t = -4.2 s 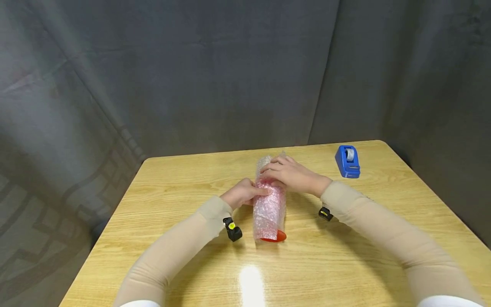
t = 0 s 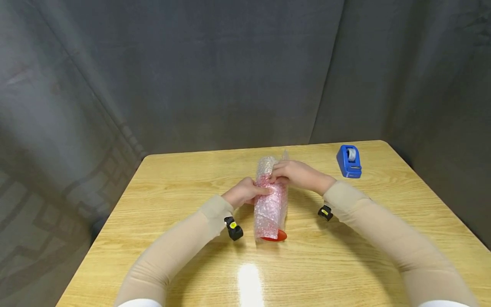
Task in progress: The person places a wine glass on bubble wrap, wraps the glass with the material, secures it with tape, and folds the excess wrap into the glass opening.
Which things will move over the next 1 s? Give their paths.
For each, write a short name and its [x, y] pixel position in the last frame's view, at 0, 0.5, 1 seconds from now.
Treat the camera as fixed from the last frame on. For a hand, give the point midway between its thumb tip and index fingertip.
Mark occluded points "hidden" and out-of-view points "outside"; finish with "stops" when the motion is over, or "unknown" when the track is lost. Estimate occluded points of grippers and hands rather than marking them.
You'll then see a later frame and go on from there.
right hand: [277, 184] [282, 182] [290, 178]

